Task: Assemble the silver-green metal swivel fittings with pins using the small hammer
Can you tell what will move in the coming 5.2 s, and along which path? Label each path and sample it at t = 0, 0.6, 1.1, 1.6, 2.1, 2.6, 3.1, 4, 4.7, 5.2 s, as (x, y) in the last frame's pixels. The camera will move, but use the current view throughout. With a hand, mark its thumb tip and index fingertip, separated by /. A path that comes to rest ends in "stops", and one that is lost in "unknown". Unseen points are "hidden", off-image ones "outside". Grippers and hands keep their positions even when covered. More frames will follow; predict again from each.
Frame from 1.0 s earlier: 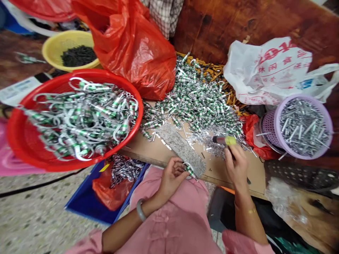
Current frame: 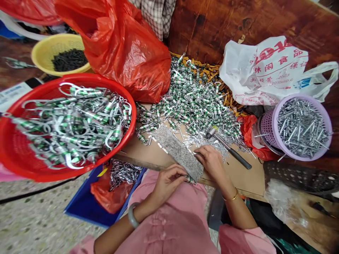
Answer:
silver-green swivel fitting: (190, 179) (188, 178) (189, 178) (190, 187) (190, 179) (188, 177) stops
left hand: (187, 176)/(188, 178) (186, 178)/(187, 179) (185, 176)/(185, 178) (192, 184)/(190, 181) (190, 182)/(182, 174) (188, 180)/(180, 172) stops
right hand: (197, 155)/(196, 154) (189, 179)/(189, 180) (191, 180)/(189, 178) (193, 185)/(194, 189) (207, 158)/(207, 162) (209, 156)/(206, 153) (202, 159)/(199, 158) (210, 155)/(206, 150) (189, 171)/(187, 171) (217, 138)/(217, 137)

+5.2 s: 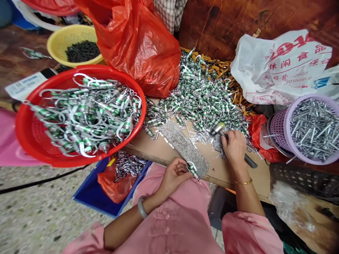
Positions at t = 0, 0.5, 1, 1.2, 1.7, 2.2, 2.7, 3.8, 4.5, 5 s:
small hammer with black grip: (235, 145) (225, 179) (240, 153) (240, 144) (241, 137) stops
silver-green swivel fitting: hidden hidden hidden hidden (195, 154) (193, 158) (194, 160) (194, 165) (198, 182) (195, 174)
left hand: (193, 174)/(186, 167) (194, 175)/(186, 167) (184, 129)/(186, 129) (184, 120)/(188, 122) (194, 152)/(195, 148) (190, 160)/(196, 158) (188, 161)/(195, 161) (190, 163)/(190, 164) (200, 184)/(195, 176) (195, 175)/(186, 166)
right hand: (224, 135)/(224, 135) (217, 175)/(209, 168) (229, 141)/(229, 135) (228, 132)/(226, 127) (214, 153)/(211, 153) (218, 153)/(217, 153) (222, 153)/(220, 153) (195, 167)/(194, 165) (200, 179)/(199, 184) (217, 160)/(217, 162)

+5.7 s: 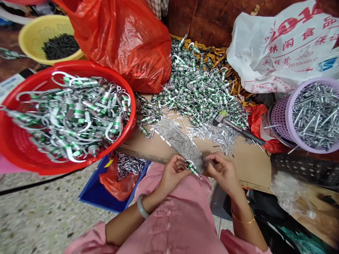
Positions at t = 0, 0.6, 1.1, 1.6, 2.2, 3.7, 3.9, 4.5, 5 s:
small hammer with black grip: (239, 130) (239, 130) (238, 130) (228, 167) (237, 135) stops
left hand: (193, 171)/(183, 162) (193, 171)/(183, 163) (191, 168)/(182, 161) (190, 169)/(181, 160) (189, 167)/(194, 167) (191, 172)/(194, 174) (192, 173)/(194, 176) (197, 178)/(188, 168) (193, 171)/(183, 163)
right hand: (207, 163)/(202, 161) (195, 166)/(192, 166) (224, 123)/(221, 124) (216, 164)/(209, 155) (218, 149)/(215, 149) (197, 173)/(195, 171) (196, 173)/(195, 173) (199, 173)/(199, 179) (219, 155)/(218, 154)

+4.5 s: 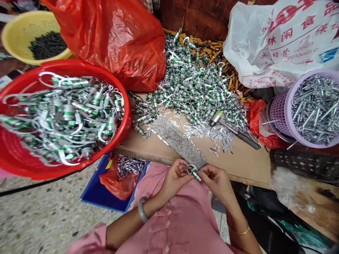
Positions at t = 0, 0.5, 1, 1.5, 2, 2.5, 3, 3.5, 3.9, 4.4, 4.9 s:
small hammer with black grip: (236, 132) (236, 132) (236, 132) (235, 131) (223, 171) (238, 138) stops
silver-green swivel fitting: (194, 173) (192, 169) (188, 167) (189, 167) (189, 166) (190, 168) (193, 170) (188, 173) (190, 171) (195, 174) (196, 177)
left hand: (195, 177)/(187, 167) (191, 170)/(181, 162) (191, 170)/(182, 163) (188, 168)/(179, 160) (188, 168)/(180, 160) (187, 167)/(189, 164) (190, 167)/(192, 168) (189, 173)/(190, 174) (186, 169)/(188, 171) (190, 175)/(195, 178) (195, 182)/(189, 170)
right hand: (197, 172)/(198, 177) (218, 153)/(216, 151) (193, 165)/(189, 164) (223, 123)/(223, 121) (212, 169)/(204, 160) (226, 130)/(222, 126) (221, 147)/(219, 147) (191, 171)/(192, 174) (193, 172)/(191, 170) (195, 175)/(195, 173) (197, 174)/(197, 179)

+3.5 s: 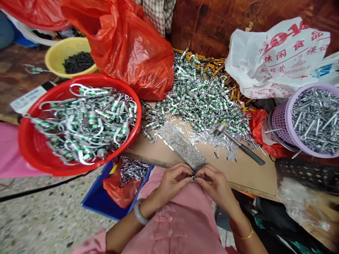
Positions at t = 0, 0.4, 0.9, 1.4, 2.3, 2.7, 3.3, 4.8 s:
small hammer with black grip: (239, 145) (239, 145) (239, 145) (239, 145) (239, 145) (239, 145) (239, 145) (246, 153)
silver-green swivel fitting: (193, 178) (194, 176) (199, 179) (200, 183) (194, 174) (194, 174) (193, 172) hidden
left hand: (194, 178)/(194, 179) (190, 174)/(193, 176) (194, 180)/(199, 184) (199, 188)/(193, 176) (195, 177)/(186, 167) (195, 177)/(186, 168) (194, 175)/(184, 167) (167, 119)/(166, 113)
right hand: (195, 177)/(196, 180) (197, 177)/(195, 175) (200, 181)/(199, 179) (201, 180)/(201, 185) (216, 158)/(214, 157) (204, 166)/(202, 167) (201, 164)/(199, 164) (228, 137)/(225, 131)

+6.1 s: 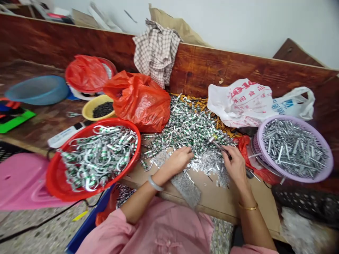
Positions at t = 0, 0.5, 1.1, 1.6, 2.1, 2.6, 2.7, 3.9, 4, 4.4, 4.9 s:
silver-green swivel fitting: hidden (184, 177) (183, 178) (180, 180) (181, 192) (180, 195) (181, 195) (184, 217) (186, 224) (192, 213) (186, 203)
left hand: (192, 158)/(195, 159) (181, 181)/(183, 180) (177, 180)/(181, 181) (178, 181)/(180, 182) (180, 192)/(180, 194) (181, 194)/(182, 193) (181, 195)/(182, 194) (183, 212)/(184, 216) (186, 214)/(185, 217) (190, 215)/(183, 204) (185, 204)/(177, 198)
right hand: (225, 152)/(222, 147) (221, 181)/(217, 180) (215, 186)/(214, 186) (209, 179)/(208, 180) (186, 191)/(182, 193) (186, 196)/(180, 199) (186, 196)/(180, 199) (187, 215)/(186, 216) (187, 217)/(188, 223) (193, 209)/(195, 217) (213, 187)/(213, 189)

